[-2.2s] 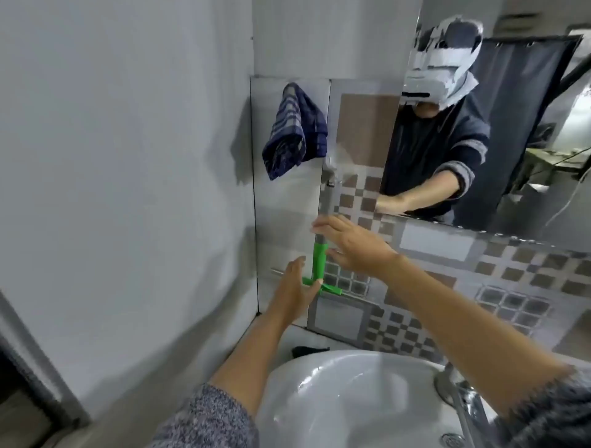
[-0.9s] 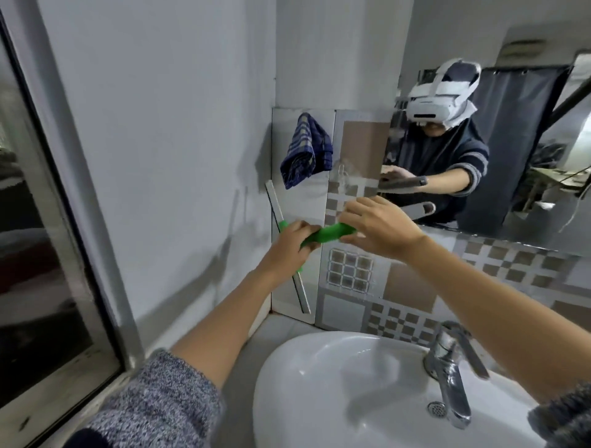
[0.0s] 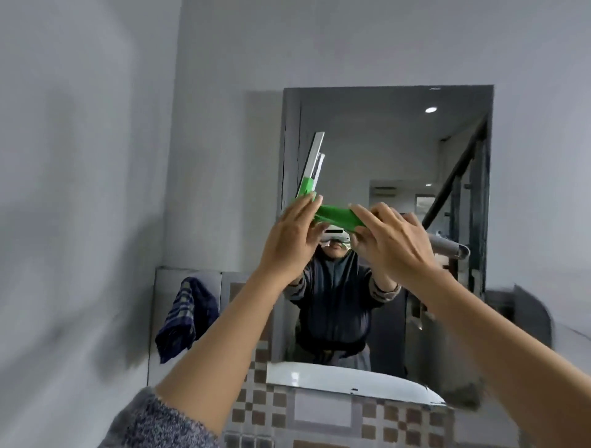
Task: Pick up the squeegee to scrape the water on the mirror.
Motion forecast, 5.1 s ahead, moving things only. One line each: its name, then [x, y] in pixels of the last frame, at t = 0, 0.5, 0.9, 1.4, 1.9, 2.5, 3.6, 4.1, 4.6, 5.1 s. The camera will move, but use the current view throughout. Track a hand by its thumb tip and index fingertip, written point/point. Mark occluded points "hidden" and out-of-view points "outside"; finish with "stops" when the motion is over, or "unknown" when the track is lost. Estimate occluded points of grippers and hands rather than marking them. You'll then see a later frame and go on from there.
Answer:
green and grey squeegee: [338, 216] [322, 148] [317, 151] [326, 145] [391, 146] [437, 152] [443, 200] [409, 192] [353, 176] [328, 181]
left hand: [327, 224]/[320, 195] [315, 278]/[293, 249] [315, 281]/[293, 250] [314, 281]/[293, 250] [313, 284]/[292, 251] [313, 286]/[292, 253] [311, 290]/[293, 252] [307, 289]/[290, 252] [302, 292]/[289, 253] [300, 293]/[289, 254]
right hand: [360, 232]/[354, 207] [345, 153]/[335, 136] [338, 152]/[328, 135] [349, 142]/[337, 129] [416, 148]/[407, 134] [466, 158]/[455, 148] [446, 224]/[451, 218] [394, 198]/[400, 206] [339, 189]/[359, 189] [327, 201]/[344, 184]

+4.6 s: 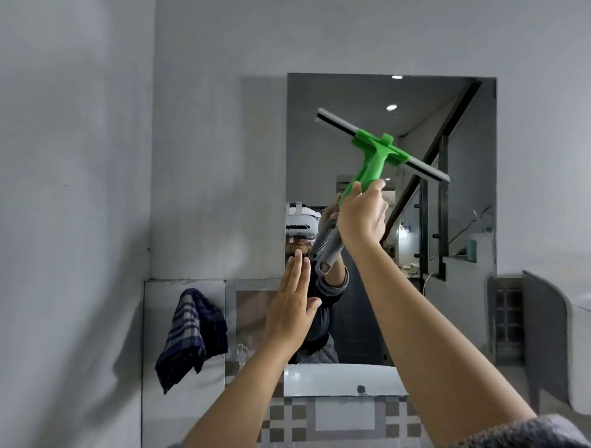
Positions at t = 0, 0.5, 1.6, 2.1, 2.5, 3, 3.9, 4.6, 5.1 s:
green and grey squeegee: [374, 168] [347, 174] [367, 180] [439, 194] [461, 208] [468, 240] [386, 267] [364, 268] [382, 264]
left hand: [319, 295]/[305, 254] [317, 297]/[305, 254] [318, 299]/[307, 256] [330, 300]/[319, 256] [320, 299]/[308, 254] [320, 299]/[306, 255] [315, 310]/[304, 267] [318, 319]/[297, 283] [321, 326]/[298, 290]
right hand: [361, 183]/[378, 182] [348, 195]/[363, 177] [390, 186]/[378, 162] [465, 208]/[455, 178] [487, 224]/[476, 198] [486, 267]/[483, 246] [372, 282]/[382, 281] [365, 299]/[380, 272] [396, 289]/[400, 256]

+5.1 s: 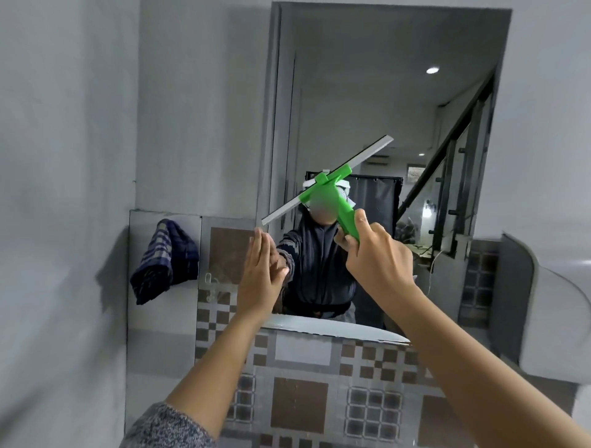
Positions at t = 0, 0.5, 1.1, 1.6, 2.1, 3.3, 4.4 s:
green and grey squeegee: [343, 208] [377, 209] [440, 224] [422, 262] [353, 269] [324, 283] [424, 301]
left hand: [286, 267]/[265, 230] [277, 236]/[266, 210] [279, 172]/[271, 145] [279, 177]/[271, 145] [272, 182]/[270, 148] [266, 191]/[263, 158] [276, 200]/[262, 166]
right hand: [352, 233]/[362, 202] [397, 230]/[399, 204] [455, 253]/[463, 223] [416, 286]/[438, 266] [330, 283]/[345, 283] [320, 312]/[339, 283] [441, 335]/[451, 304]

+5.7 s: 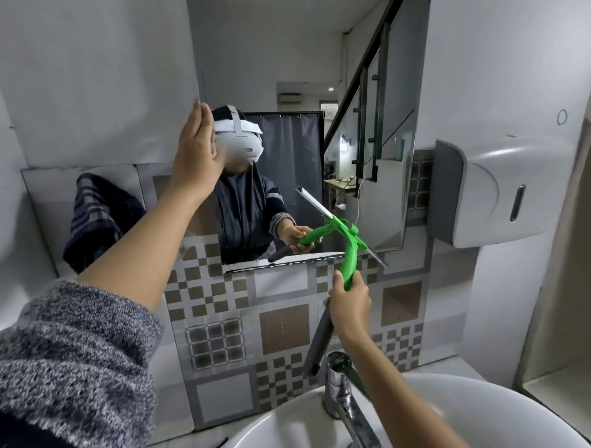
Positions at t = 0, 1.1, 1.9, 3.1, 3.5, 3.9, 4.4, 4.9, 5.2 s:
green and grey squeegee: [350, 257] [287, 294] [294, 307] [241, 307] [194, 328] [175, 347] [178, 357] [186, 350] [171, 345]
left hand: [226, 143]/[201, 99] [227, 171]/[204, 131] [283, 262]/[282, 243] [229, 323]/[217, 298] [194, 344]/[185, 319] [187, 371]/[169, 343] [193, 383]/[175, 357] [200, 370]/[183, 351] [148, 327]/[141, 310]
right hand: [338, 270]/[336, 279] [284, 323]/[300, 300] [303, 329]/[302, 295] [259, 284]/[269, 240] [196, 292]/[232, 246] [176, 337]/[188, 283] [178, 355]/[182, 305] [186, 351]/[186, 308] [160, 301]/[159, 268]

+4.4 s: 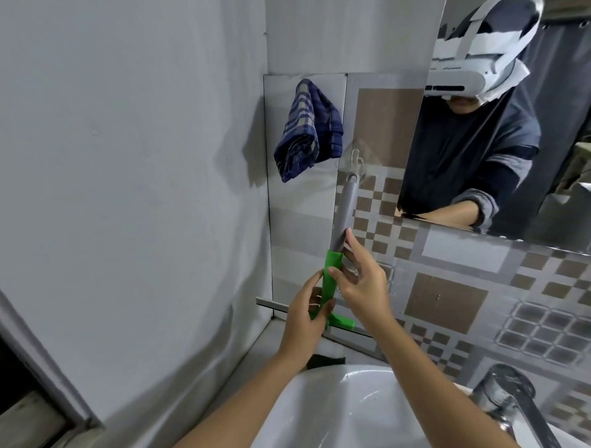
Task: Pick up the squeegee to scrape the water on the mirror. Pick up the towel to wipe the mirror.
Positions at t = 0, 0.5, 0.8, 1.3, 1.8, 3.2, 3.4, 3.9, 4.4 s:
green and grey squeegee: [331, 272] [337, 271] [335, 256] stops
blue plaid towel: [308, 130] [308, 130] [308, 130] [294, 130] [312, 129] outside outside outside outside
left hand: [335, 300]/[327, 271] [342, 293]/[334, 270] [314, 236]/[312, 220] [280, 102]/[281, 85] [310, 92]/[302, 66] outside outside outside outside
right hand: [330, 271]/[346, 229] [336, 271]/[348, 234] [330, 218]/[337, 187] [298, 101]/[307, 99] [329, 72]/[313, 75] outside outside outside outside

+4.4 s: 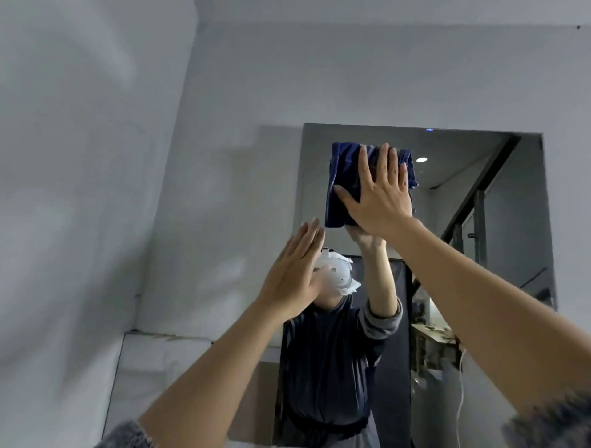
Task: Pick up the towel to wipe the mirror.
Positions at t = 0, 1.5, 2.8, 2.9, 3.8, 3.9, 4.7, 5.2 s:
blue plaid towel: [368, 183] [411, 202] [391, 251] [354, 242] [494, 331] [476, 339] [433, 369] [441, 411]
left hand: [330, 263]/[323, 223] [333, 314]/[317, 268] [330, 377]/[311, 322] [329, 383]/[309, 328] [312, 324]/[305, 283] [308, 281]/[305, 247] [310, 269]/[303, 235] [317, 302]/[303, 260]
right hand: [338, 185]/[368, 147] [386, 193]/[431, 168] [360, 250]/[402, 222] [319, 251]/[346, 211] [470, 329]/[519, 307] [453, 333]/[507, 317] [424, 403]/[417, 344] [406, 408]/[457, 386]

